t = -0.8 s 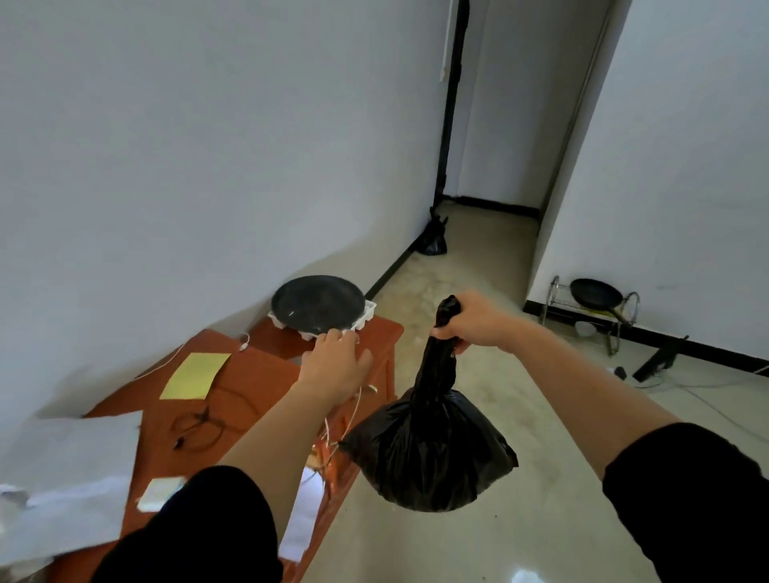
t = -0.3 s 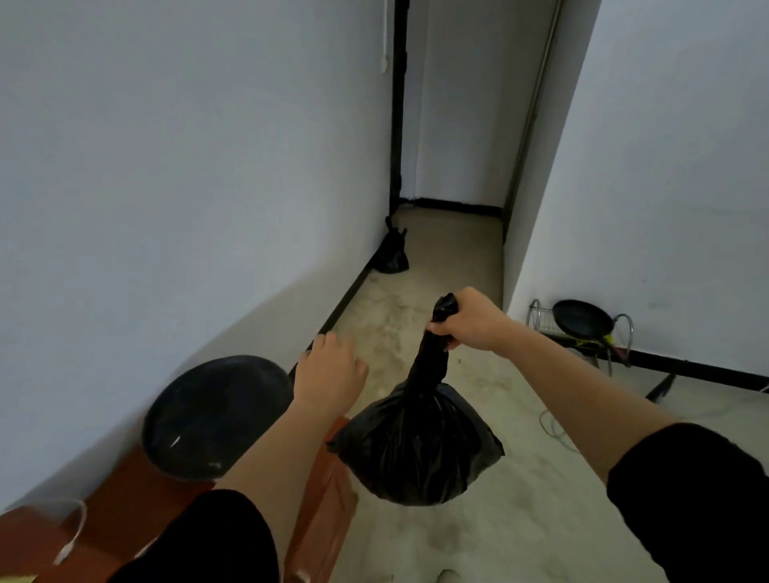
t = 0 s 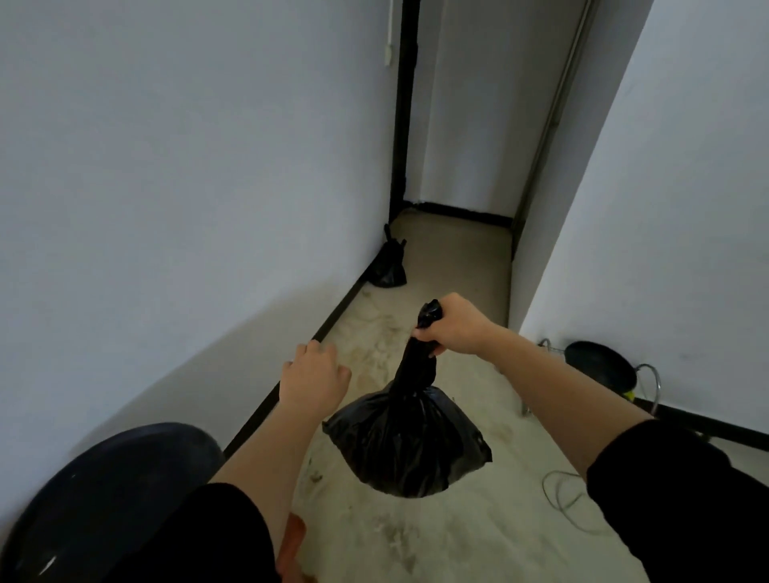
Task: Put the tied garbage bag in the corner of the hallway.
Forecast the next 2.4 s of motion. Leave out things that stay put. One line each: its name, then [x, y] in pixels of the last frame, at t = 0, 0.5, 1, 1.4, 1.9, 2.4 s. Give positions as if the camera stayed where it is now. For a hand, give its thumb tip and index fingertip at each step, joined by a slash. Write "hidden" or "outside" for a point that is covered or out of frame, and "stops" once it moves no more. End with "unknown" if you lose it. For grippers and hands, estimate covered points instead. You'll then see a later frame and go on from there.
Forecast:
tied black garbage bag: [408, 433] [416, 273] [403, 210] [398, 199] [389, 204] [382, 233]
left hand: [341, 363]/[331, 356] [370, 238]/[359, 238] [378, 193]/[370, 192] [376, 182]/[369, 180] [371, 187]/[367, 186] [358, 207]/[358, 199]
right hand: [414, 330]/[420, 335] [418, 222]/[420, 222] [405, 182]/[407, 184] [398, 181]/[401, 184] [391, 197]/[393, 199] [384, 225]/[386, 230]

